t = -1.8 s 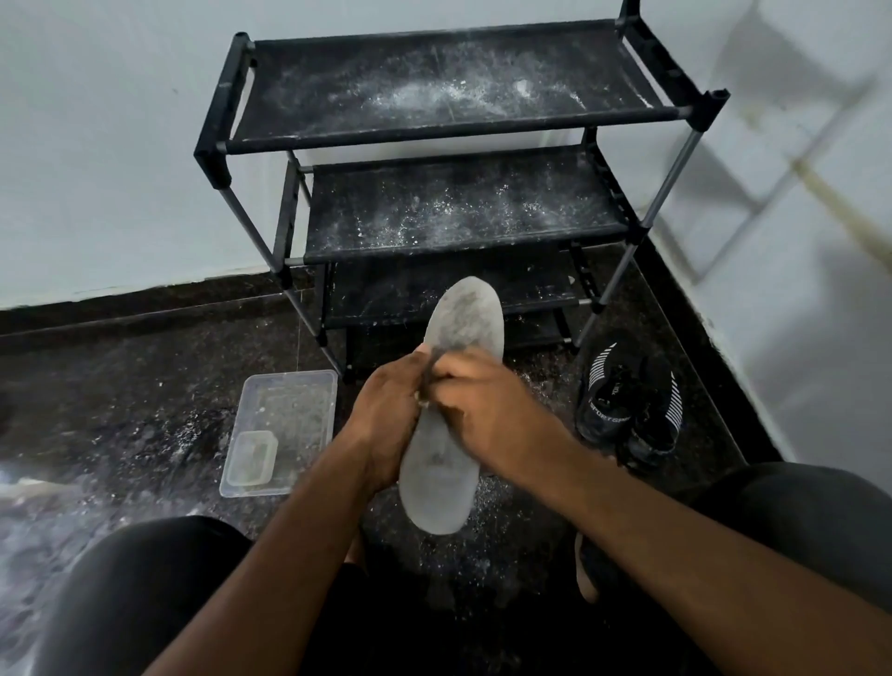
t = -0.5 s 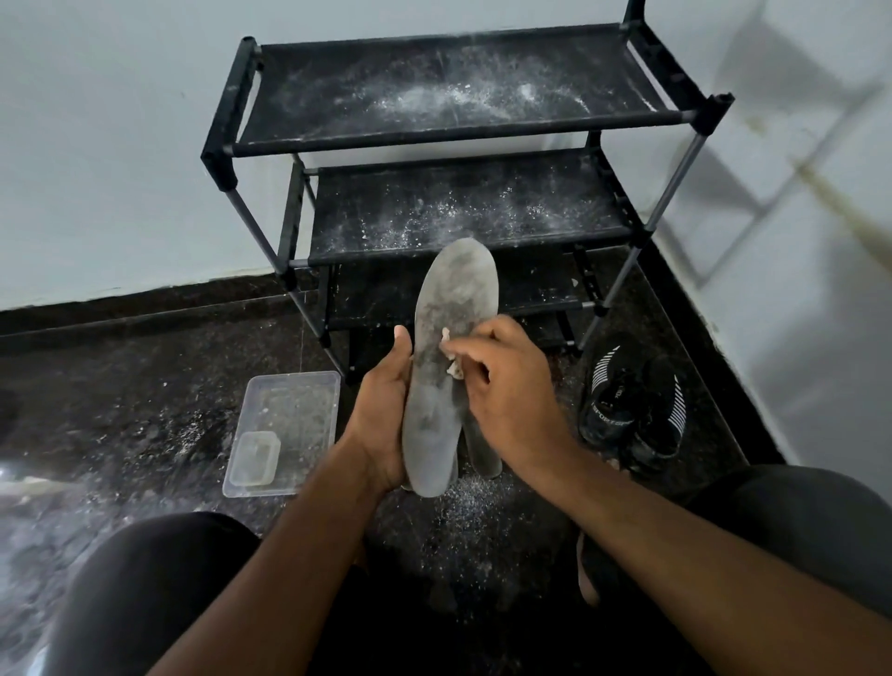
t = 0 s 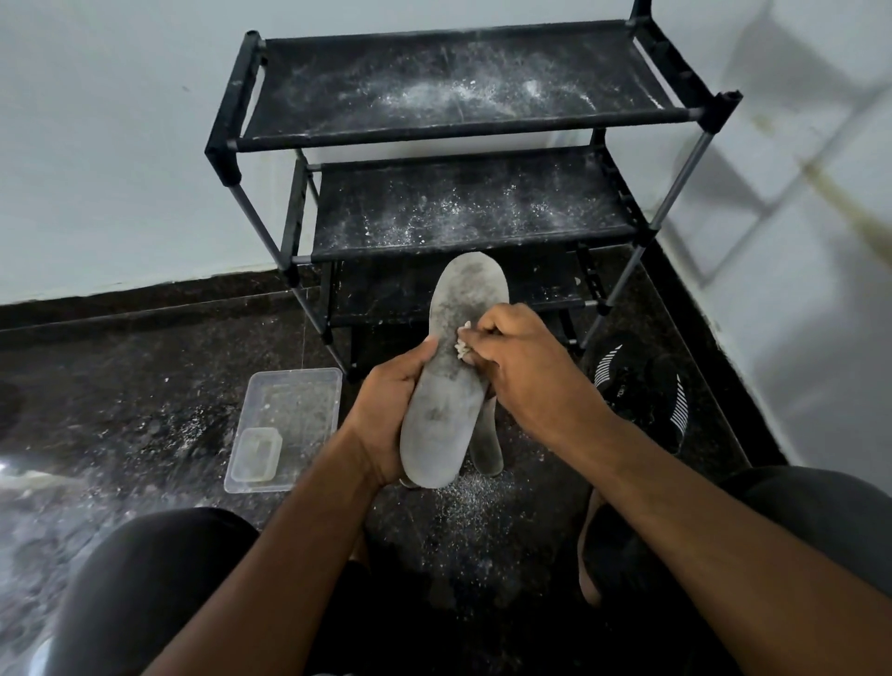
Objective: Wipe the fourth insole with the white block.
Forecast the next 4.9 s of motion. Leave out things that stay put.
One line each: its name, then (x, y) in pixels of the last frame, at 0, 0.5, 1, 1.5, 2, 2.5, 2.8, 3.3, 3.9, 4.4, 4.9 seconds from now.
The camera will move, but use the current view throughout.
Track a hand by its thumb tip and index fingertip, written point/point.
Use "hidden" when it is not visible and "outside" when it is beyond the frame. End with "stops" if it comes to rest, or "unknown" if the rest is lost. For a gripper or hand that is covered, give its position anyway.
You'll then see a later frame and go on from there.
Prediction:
dark-stained grey insole: (450, 371) (438, 347) (421, 349) (433, 339) (448, 343) (448, 350) (442, 350) (439, 349) (428, 351) (418, 348) (411, 340)
small white block: (464, 344) (432, 372) (428, 379) (447, 357) (438, 368) (431, 366) (414, 397) (424, 382) (413, 387) (412, 392) (407, 419)
left hand: (440, 346)/(482, 357) (421, 334)/(463, 346) (409, 333)/(457, 340) (422, 334)/(467, 340) (427, 334)/(480, 347) (427, 339)/(477, 353) (425, 336)/(478, 355) (418, 332)/(471, 345) (398, 321)/(469, 343) (394, 325)/(471, 335) (384, 321)/(459, 329)
right hand: (468, 347)/(465, 350) (440, 394)/(433, 381) (436, 386)/(432, 385) (455, 377)/(455, 364) (446, 386)/(440, 373) (443, 375)/(434, 372) (427, 397)/(420, 403) (431, 388)/(425, 392) (423, 398)/(421, 397) (421, 406)/(420, 406) (408, 430)/(407, 435)

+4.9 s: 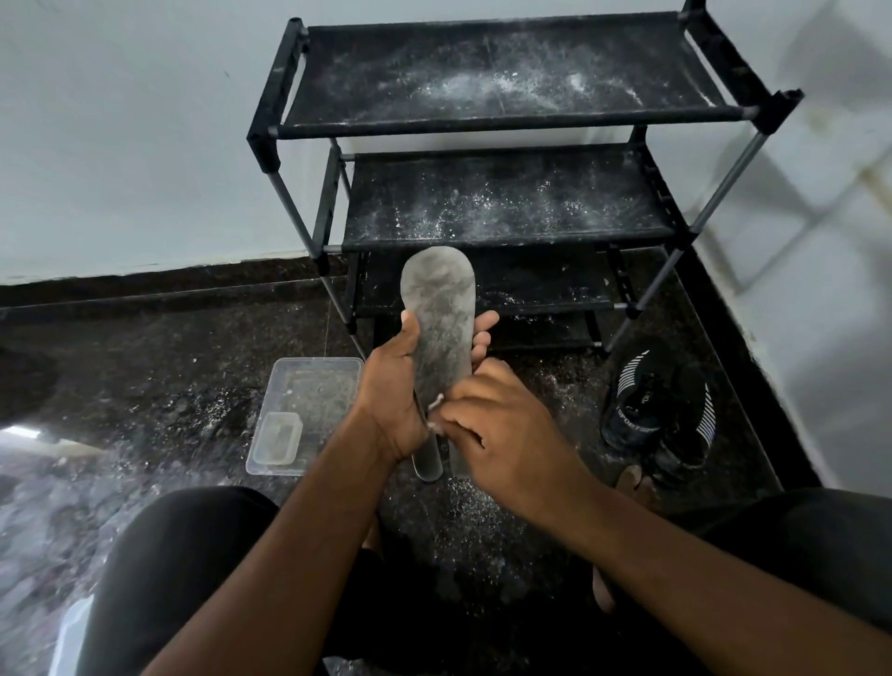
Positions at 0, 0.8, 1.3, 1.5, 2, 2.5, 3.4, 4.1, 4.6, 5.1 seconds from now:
dark-stained grey insole: (440, 334) (431, 331) (442, 313) (441, 320) (443, 315) (468, 332) (479, 347) (477, 363) (488, 412) (498, 404)
small white block: (435, 414) (447, 398) (479, 345) (464, 366) (460, 368) (492, 332) (504, 336) (487, 350) (473, 375) (510, 334)
left hand: (415, 314)/(490, 326) (397, 306)/(462, 308) (451, 322)/(481, 334) (459, 330)/(490, 342) (462, 331)/(491, 344) (488, 354)/(507, 364) (472, 350)/(495, 358) (480, 365)/(502, 360) (501, 409)/(529, 386) (510, 403)/(531, 377)
right hand: (435, 425)/(434, 430) (443, 407)/(446, 413) (490, 354)/(491, 350) (477, 385)/(478, 373) (470, 383)/(471, 375) (502, 339)/(500, 322) (511, 350)/(504, 344) (494, 356)/(488, 352) (478, 371)/(474, 373) (522, 332)/(515, 333)

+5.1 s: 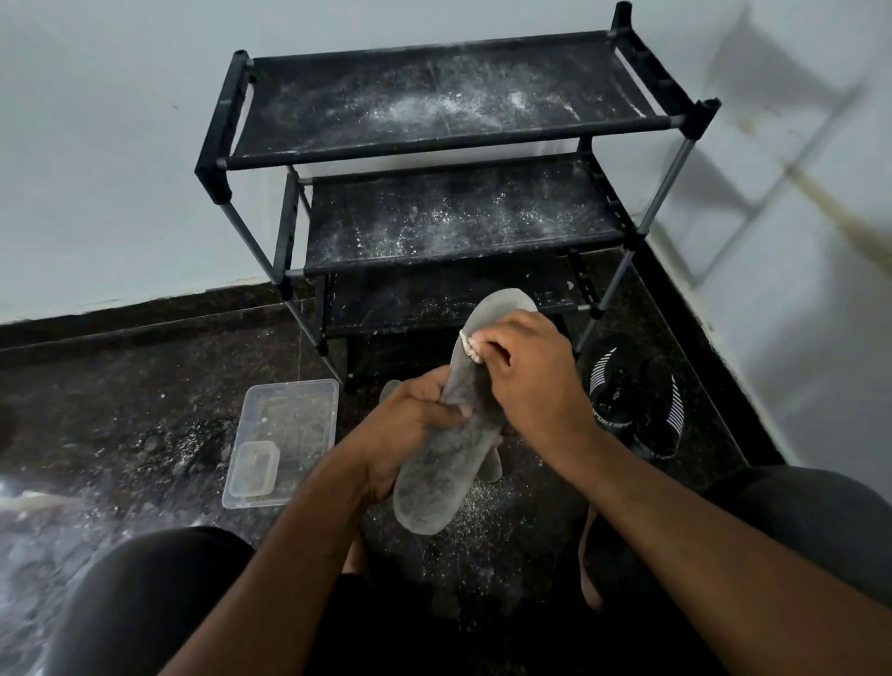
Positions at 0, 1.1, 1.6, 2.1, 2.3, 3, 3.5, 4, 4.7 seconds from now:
dark-stained grey insole: (463, 415) (442, 406) (438, 410) (447, 439) (458, 449) (456, 459) (462, 461) (455, 477) (468, 483)
small white block: (470, 346) (461, 359) (430, 379) (450, 357) (443, 367) (438, 375) (457, 349) (436, 369) (445, 357)
left hand: (474, 413)/(494, 386) (435, 370)/(456, 381) (443, 393)/(461, 368) (444, 413)/(473, 391) (451, 402)/(476, 387) (454, 406)/(477, 393) (458, 409)/(479, 397) (462, 417)/(486, 388) (459, 401)/(480, 385)
right hand: (481, 343)/(475, 344) (464, 364)/(464, 371) (448, 389)/(448, 388) (460, 361)/(459, 363) (452, 374)/(452, 375) (441, 385)/(440, 379) (463, 356)/(461, 357) (450, 384)/(443, 367) (460, 375)/(452, 360)

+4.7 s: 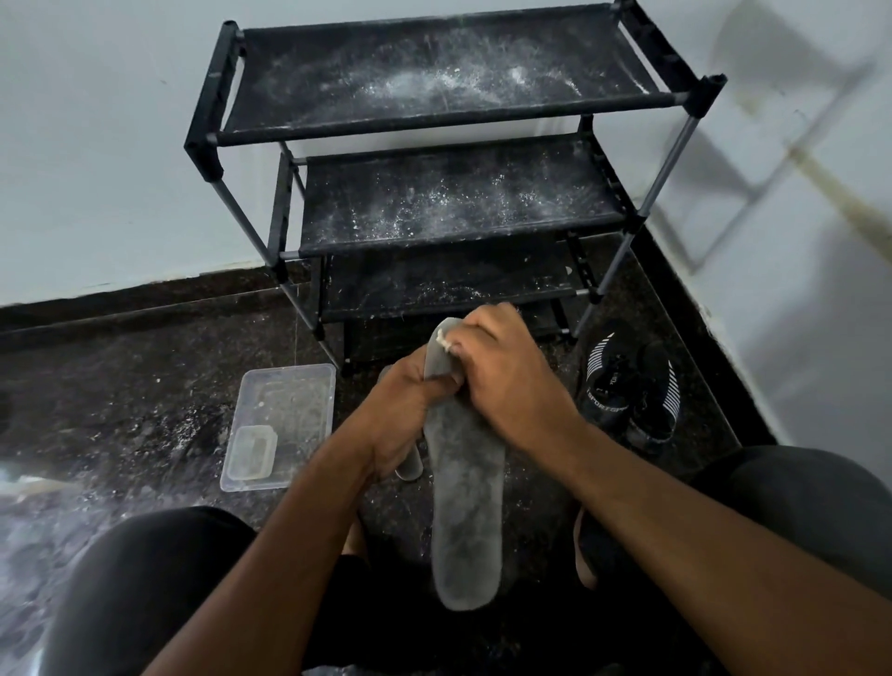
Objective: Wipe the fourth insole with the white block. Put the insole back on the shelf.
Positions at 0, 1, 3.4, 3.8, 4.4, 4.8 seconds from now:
dark-stained grey insole: (466, 464) (465, 471) hidden (521, 399) stops
small white block: (443, 339) (459, 327) hidden hidden hidden (250, 456)
right hand: (458, 357)/(450, 342) (468, 330)/(465, 330) unknown

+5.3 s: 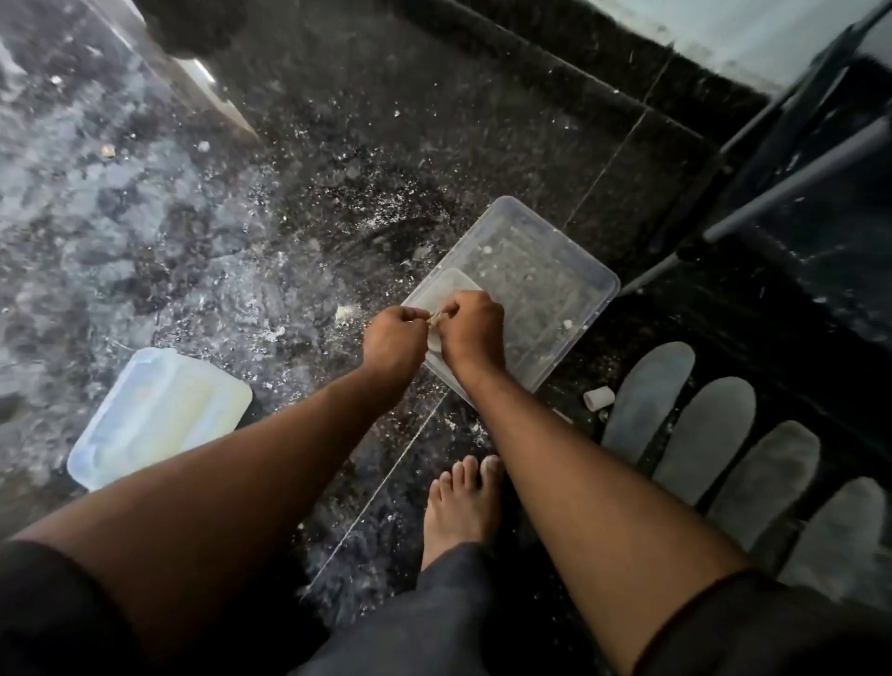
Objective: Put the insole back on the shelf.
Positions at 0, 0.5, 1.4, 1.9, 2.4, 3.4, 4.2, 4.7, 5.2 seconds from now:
grey insole with darker heel: (644, 407) (644, 407) (644, 407) (644, 407) (685, 438) outside outside outside outside
plain light grey insole: (704, 442) (704, 442) (704, 442) (704, 442) (731, 478) outside outside outside outside
left hand: (412, 329)/(430, 323) (575, 355)/(591, 364) (598, 425)/(582, 420) (611, 431)/(587, 415) (644, 443)/(646, 442) outside outside outside outside
right hand: (445, 317)/(442, 313) (625, 379)/(627, 389) (691, 473)/(705, 486) (696, 474)/(718, 484) (748, 505)/(741, 497) outside outside outside outside

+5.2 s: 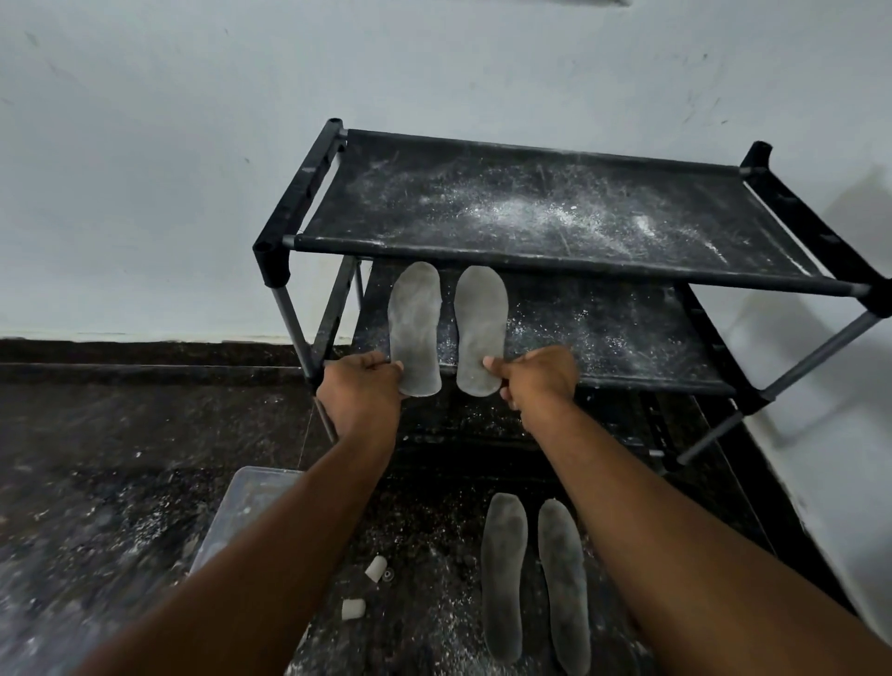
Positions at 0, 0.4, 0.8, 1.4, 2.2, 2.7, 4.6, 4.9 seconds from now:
dark-stained grey insole: (564, 585) (564, 585) (564, 585) (564, 585) (564, 571) (564, 569) (633, 346) (636, 342)
plain light grey insole: (481, 329) (479, 327) (457, 340) stops
mottled grey insole with blunt toe: (503, 574) (503, 574) (503, 574) (503, 574) (505, 564) (513, 556) (572, 338) (559, 333)
left hand: (398, 363)/(390, 358) (394, 351)/(389, 355) (493, 426)/(481, 460) (505, 586)/(488, 585) (479, 587)/(477, 583) (492, 585)/(493, 577) (545, 346)/(537, 343) (535, 338)/(518, 339)
right hand: (482, 357)/(504, 373) (484, 358)/(502, 380) (521, 422)/(523, 461) (603, 595)/(588, 598) (584, 594)/(585, 599) (583, 596)/(580, 591) (661, 347)/(664, 352) (669, 343)/(674, 345)

